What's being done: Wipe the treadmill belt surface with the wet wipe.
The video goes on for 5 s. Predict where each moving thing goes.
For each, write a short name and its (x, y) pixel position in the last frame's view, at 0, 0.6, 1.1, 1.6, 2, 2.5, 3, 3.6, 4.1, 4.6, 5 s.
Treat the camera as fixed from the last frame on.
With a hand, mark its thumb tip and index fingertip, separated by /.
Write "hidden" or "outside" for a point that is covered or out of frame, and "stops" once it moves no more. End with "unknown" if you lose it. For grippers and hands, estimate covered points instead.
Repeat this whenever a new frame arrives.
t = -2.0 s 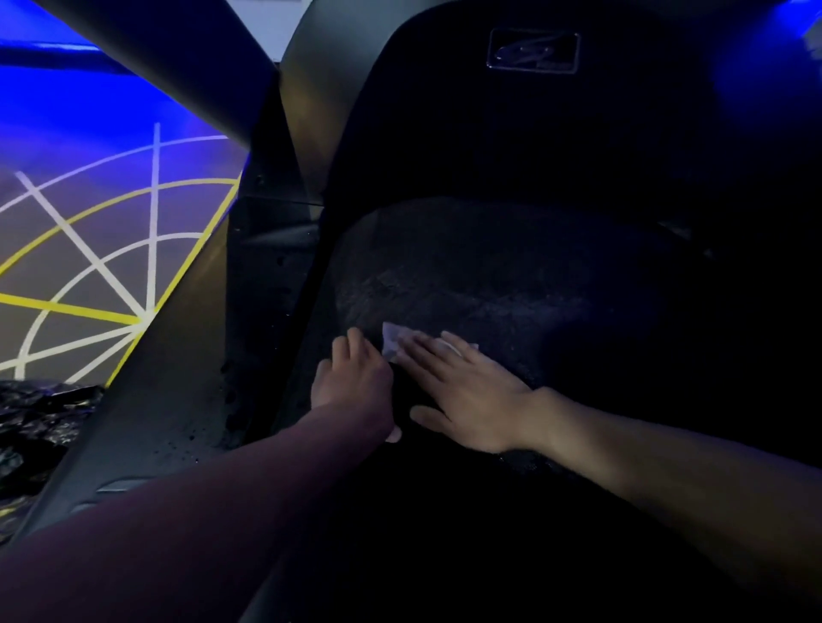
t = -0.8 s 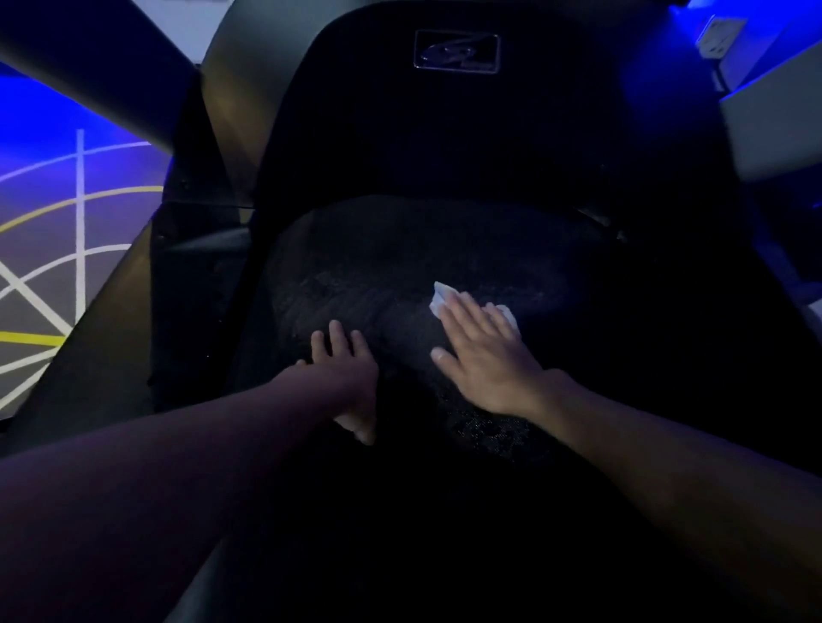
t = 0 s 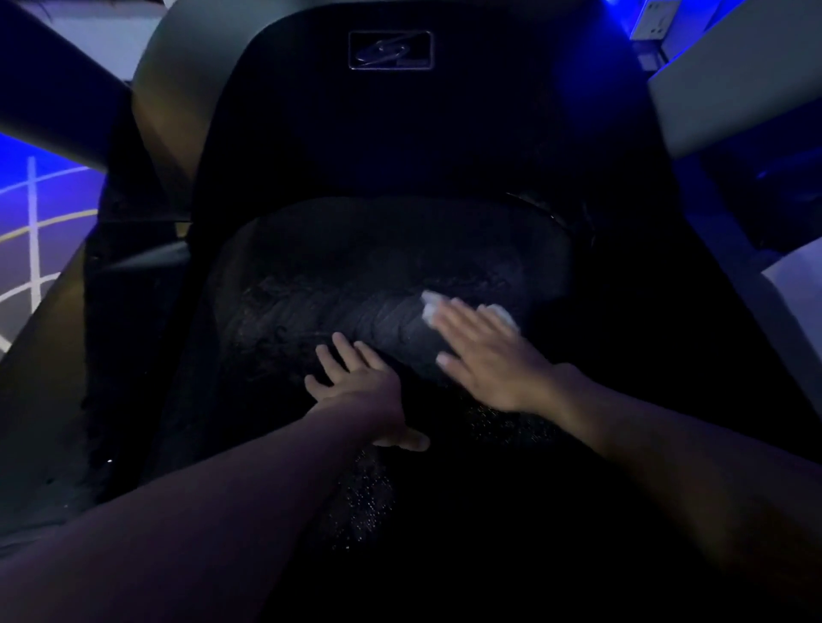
white wet wipe: (444, 311) (503, 303) (527, 320) (518, 360) (511, 348) (458, 376) (421, 371) (393, 362) (350, 373) (334, 357) (326, 339)
left hand: (421, 449)/(355, 342) (435, 435)/(400, 346) (472, 441)/(407, 351) (482, 446)/(428, 360) (431, 473)/(407, 365) (383, 464)/(371, 379) (381, 468)/(318, 374) (378, 469)/(320, 372) (332, 482)/(270, 384) (304, 482)/(231, 388) (300, 483)/(222, 393)
right hand: (440, 353)/(433, 305) (498, 345)/(493, 302) (520, 361)/(517, 318) (507, 412)/(504, 354) (505, 397)/(502, 343) (463, 429)/(452, 367) (416, 427)/(415, 365) (398, 415)/(388, 356) (351, 430)/(345, 370) (329, 413)/(326, 355) (324, 385)/(317, 332)

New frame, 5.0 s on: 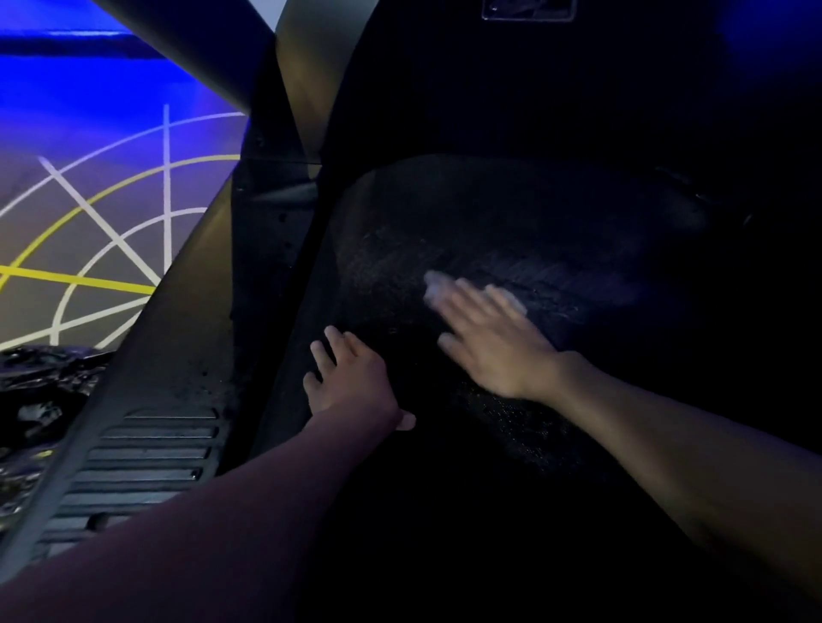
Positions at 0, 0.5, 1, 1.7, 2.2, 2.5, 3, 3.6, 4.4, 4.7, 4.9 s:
white wet wipe: (446, 290) (390, 300) (357, 301) (329, 297) (341, 312) (347, 333) (401, 315) (422, 336) (500, 328) (498, 348) (539, 328)
left hand: (407, 420)/(344, 327) (363, 439)/(341, 331) (352, 428)/(322, 356) (351, 423)/(312, 385) (352, 416)/(311, 377) (353, 417)/(314, 373) (355, 417)/(328, 357) (380, 432)/(353, 343) (424, 419)/(405, 354) (496, 438)/(435, 348) (494, 434)/(443, 353)
right hand: (440, 333)/(435, 283) (394, 342)/(387, 293) (356, 343)/(348, 294) (321, 348)/(319, 302) (336, 370)/(338, 316) (351, 395)/(349, 336) (389, 377)/(398, 317) (422, 403)/(425, 338) (483, 392)/(491, 330) (489, 409)/(490, 349) (522, 380)/(532, 329)

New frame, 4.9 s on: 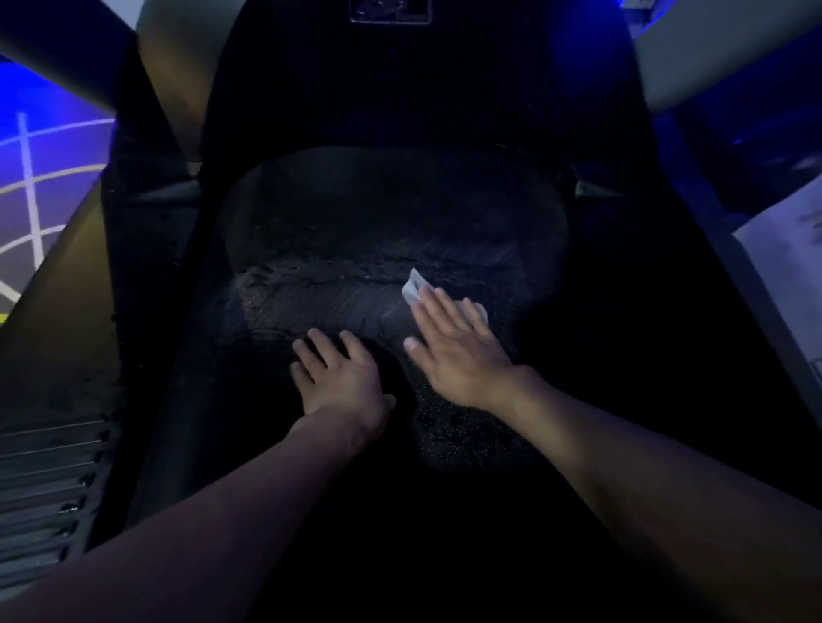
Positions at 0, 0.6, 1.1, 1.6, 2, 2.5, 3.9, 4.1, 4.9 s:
white wet wipe: (420, 290) (465, 301) (544, 288) (576, 307) (499, 357) (492, 341) (379, 340) (399, 306) (325, 309)
left hand: (393, 390)/(339, 326) (430, 398)/(401, 317) (472, 428)/(421, 323) (497, 453)/(458, 347) (498, 458)/(438, 358) (456, 457)/(431, 361) (362, 434)/(270, 367) (331, 444)/(272, 367) (296, 449)/(204, 392)
right hand: (410, 337)/(416, 293) (457, 353)/(462, 303) (514, 332)/(535, 291) (538, 347)/(568, 310) (499, 416)/(498, 354) (479, 404)/(485, 343) (378, 395)/(377, 338) (384, 362)/(394, 309) (316, 364)/(327, 311)

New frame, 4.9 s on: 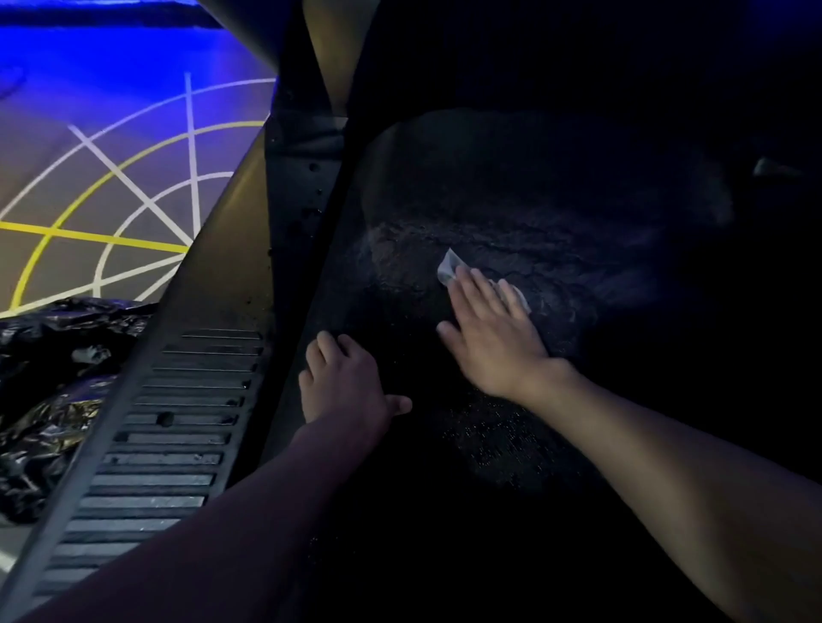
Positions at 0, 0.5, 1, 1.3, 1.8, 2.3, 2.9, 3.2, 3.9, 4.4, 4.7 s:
white wet wipe: (455, 270) (395, 276) (333, 292) (320, 302) (333, 324) (366, 344) (433, 306) (432, 311) (449, 331) (486, 316) (472, 323)
left hand: (413, 397)/(339, 330) (392, 404)/(320, 332) (389, 405)/(317, 340) (388, 404)/(315, 362) (387, 410)/(329, 368) (410, 423)/(317, 365) (440, 436)/(364, 353) (453, 443)/(364, 355) (445, 438)/(372, 346) (455, 434)/(405, 348) (484, 457)/(416, 348)
right hand: (441, 321)/(454, 273) (395, 325)/(402, 273) (347, 329)/(343, 285) (336, 340)/(323, 291) (363, 365)/(345, 315) (387, 401)/(372, 347) (435, 370)/(428, 319) (429, 362)/(435, 324) (443, 403)/(439, 339) (477, 376)/(483, 320) (480, 375)/(484, 319)

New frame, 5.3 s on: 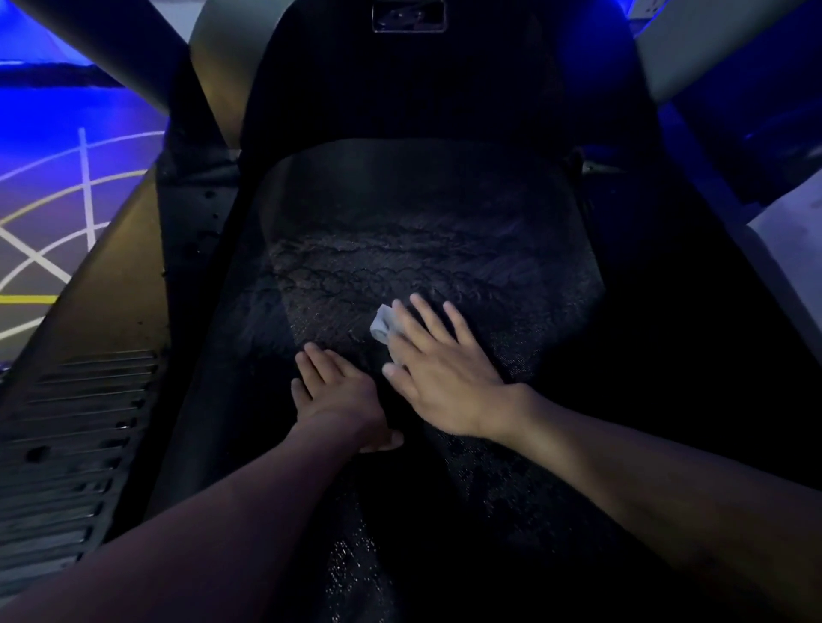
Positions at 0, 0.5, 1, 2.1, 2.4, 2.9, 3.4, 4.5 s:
white wet wipe: (387, 325) (387, 333) (427, 343) (525, 315) (568, 312) (575, 316) (521, 350) (454, 363)
left hand: (396, 443)/(321, 349) (399, 437)/(357, 342) (446, 441)/(365, 345) (485, 433)/(464, 352) (482, 429)/(463, 351) (485, 430)/(462, 352) (462, 476)/(438, 356) (379, 469)/(344, 374)
right hand: (387, 362)/(392, 316) (404, 376)/(392, 326) (445, 396)/(428, 338) (526, 363)/(534, 318) (528, 340)/(568, 298) (549, 359)/(568, 316) (521, 406)/(519, 345) (459, 418)/(456, 355)

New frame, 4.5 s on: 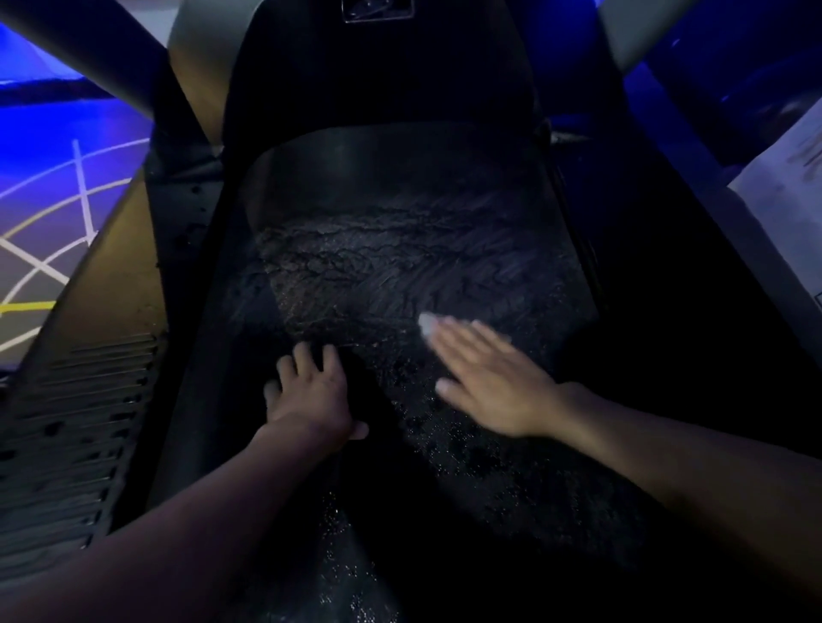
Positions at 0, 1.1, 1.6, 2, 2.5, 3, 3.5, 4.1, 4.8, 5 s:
white wet wipe: (430, 326) (370, 311) (320, 325) (291, 330) (256, 320) (218, 322) (214, 342) (239, 365) (301, 344) (253, 378)
left hand: (367, 428)/(330, 345) (304, 438)/(243, 350) (281, 462)/(235, 357) (279, 460)/(217, 369) (279, 458)/(213, 390) (270, 443)/(219, 401) (279, 449)/(222, 408) (277, 446)/(217, 395) (276, 455)/(224, 399) (276, 455)/(227, 399)
right hand: (437, 376)/(433, 320) (366, 361)/(368, 308) (326, 377)/(322, 321) (292, 387)/(292, 331) (252, 368)/(256, 315) (218, 366)/(212, 333) (219, 391)/(213, 343) (252, 418)/(243, 369) (278, 402)/(284, 344) (269, 418)/(261, 361)

